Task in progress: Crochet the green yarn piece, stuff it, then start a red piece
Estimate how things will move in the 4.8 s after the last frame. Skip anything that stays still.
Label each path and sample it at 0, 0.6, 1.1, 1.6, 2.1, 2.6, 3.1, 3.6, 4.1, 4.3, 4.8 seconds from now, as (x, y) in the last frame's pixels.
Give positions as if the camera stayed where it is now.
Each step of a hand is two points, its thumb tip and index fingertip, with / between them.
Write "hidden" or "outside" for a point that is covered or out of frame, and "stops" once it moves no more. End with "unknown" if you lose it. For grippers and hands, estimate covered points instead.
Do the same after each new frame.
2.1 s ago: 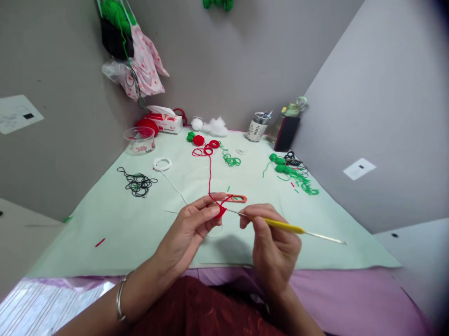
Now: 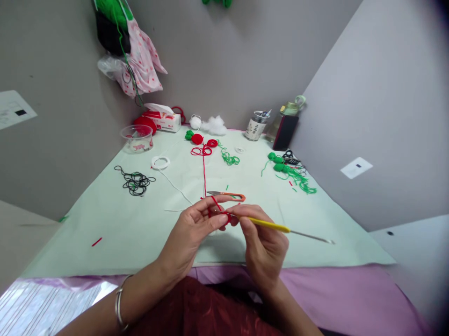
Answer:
yellow-handled crochet hook: (270, 225) (251, 247) (260, 244) (256, 254) (271, 221) (267, 225) (254, 239) (271, 238) (270, 218) (264, 238) (268, 217)
left hand: (231, 214)/(233, 197) (228, 211)/(227, 193) (230, 215)/(226, 190) (229, 212)/(229, 193) (233, 215)/(235, 196) (228, 210)/(225, 190) (229, 213)/(225, 190) (226, 211)/(226, 192) (230, 216)/(234, 198) stops
right hand: (238, 218)/(229, 214) (234, 219)/(226, 213) (237, 216)/(230, 209) (235, 226)/(225, 218) (239, 216)/(230, 211) (239, 216)/(230, 212) (236, 216)/(228, 211) (238, 224)/(228, 217) (244, 211)/(234, 210) (235, 220)/(226, 215) (242, 211)/(233, 208)

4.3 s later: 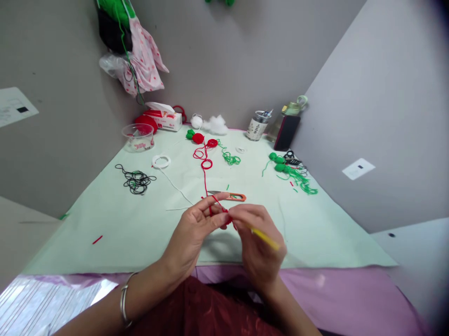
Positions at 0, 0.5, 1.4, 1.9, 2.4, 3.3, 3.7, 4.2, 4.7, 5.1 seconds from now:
yellow-handled crochet hook: (265, 238) (270, 217) (268, 210) (279, 230) (275, 237) (278, 239) (278, 237) (272, 236) (275, 221) (280, 217)
left hand: (231, 212)/(232, 196) (233, 214)/(233, 197) (230, 212)/(229, 195) (228, 212)/(226, 196) (228, 215)/(228, 200) (223, 211)/(224, 198) (225, 213)/(225, 197) (228, 216)/(228, 197) (226, 215)/(227, 195) (221, 211)/(226, 195)
right hand: (237, 220)/(227, 214) (244, 211)/(235, 208) (252, 207)/(242, 206) (248, 220)/(238, 216) (242, 225)/(231, 221) (247, 225)/(237, 221) (246, 225)/(236, 222) (241, 224)/(229, 221) (247, 216)/(237, 216) (255, 212)/(245, 211)

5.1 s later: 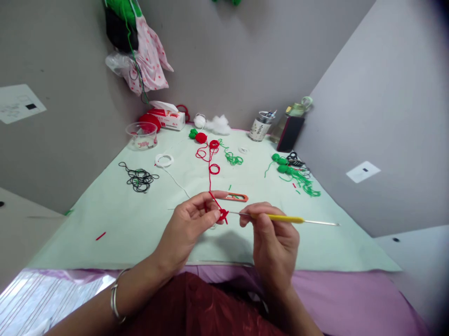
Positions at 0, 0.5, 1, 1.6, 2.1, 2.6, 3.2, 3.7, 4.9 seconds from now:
yellow-handled crochet hook: (283, 218) (277, 221) (270, 209) (268, 221) (251, 208) (243, 167) (230, 190) (228, 185) (191, 199)
small red crochet piece: (222, 215) (227, 215) (230, 224) (233, 222) (225, 213) (221, 170) (216, 174) (215, 173) (210, 175)
left hand: (224, 210)/(229, 195) (236, 216)/(237, 193) (237, 223)/(240, 201) (234, 217)/(228, 187) (229, 206)/(224, 210) (226, 165)/(217, 168) (223, 171)/(218, 172) (220, 171)/(217, 173) (216, 173)/(210, 176)
right hand: (258, 212)/(249, 212) (249, 214)/(241, 215) (259, 208)/(248, 213) (239, 217)/(233, 215) (226, 219)/(225, 216) (226, 179)/(222, 192) (227, 165)/(237, 179) (228, 162)/(229, 176) (217, 178)/(210, 181)

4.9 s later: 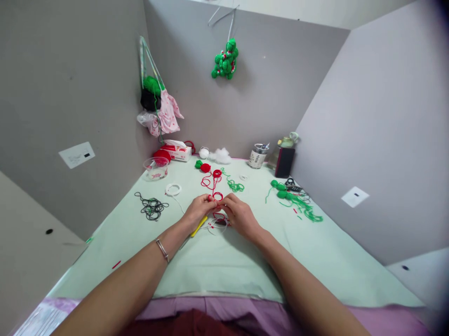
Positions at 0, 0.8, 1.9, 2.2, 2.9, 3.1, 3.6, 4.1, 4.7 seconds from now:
right hand: (222, 206)/(216, 208) (223, 203)/(222, 205) (222, 206)/(221, 205) (221, 204)/(221, 205) (224, 205)/(224, 206) (224, 205)/(224, 206) (222, 205)/(223, 207) (222, 205)/(223, 208) (229, 204)/(229, 206)

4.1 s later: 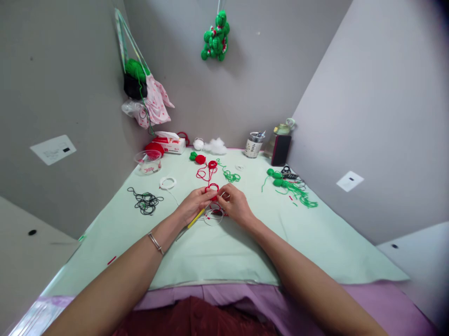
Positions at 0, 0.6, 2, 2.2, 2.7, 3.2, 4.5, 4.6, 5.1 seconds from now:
yellow-handled crochet hook: (196, 217) (191, 217) (192, 215) (192, 216) (192, 216) (194, 219) (235, 195) (228, 202) (232, 197)
orange thread snips: (220, 213) (220, 213) (225, 194) (225, 193) (228, 189) (229, 198) stops
left hand: (219, 193)/(216, 194) (212, 194)/(206, 192) (208, 192)/(205, 187) (210, 194)/(208, 189) (210, 195)/(208, 189) (211, 195)/(206, 189) (214, 192)/(217, 181) (214, 192)/(216, 180) (214, 189)/(217, 186)
right hand: (217, 196)/(218, 199) (224, 195)/(224, 197) (222, 191)/(220, 201) (220, 192)/(219, 200) (226, 189)/(225, 191) (203, 213)/(197, 215) (223, 192)/(218, 191) (215, 198)/(215, 197) (220, 195)/(223, 195)

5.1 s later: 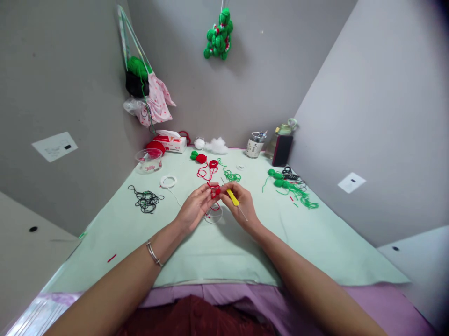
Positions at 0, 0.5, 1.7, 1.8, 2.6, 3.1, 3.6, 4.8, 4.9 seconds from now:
yellow-handled crochet hook: (233, 197) (233, 197) (268, 223) (273, 232) (266, 246) (269, 229) (273, 226) (273, 223) (279, 224)
small red crochet piece: (215, 191) (216, 191) (218, 211) (218, 213) (220, 216) (228, 222) (228, 223) (224, 223) (222, 223)
left hand: (215, 189)/(218, 185) (216, 192)/(215, 188) (221, 208)/(219, 207) (222, 210)/(219, 209) (225, 214)/(220, 215) (233, 222)/(233, 208) (232, 221)/(231, 213) (226, 218)/(228, 218) (226, 218)/(227, 218)
right hand: (221, 194)/(224, 194) (221, 193)/(222, 193) (250, 213)/(237, 213) (244, 221)/(238, 220) (238, 228)/(233, 227) (243, 218)/(238, 220) (249, 216)/(243, 217) (254, 215)/(245, 222) (257, 214)/(248, 221)

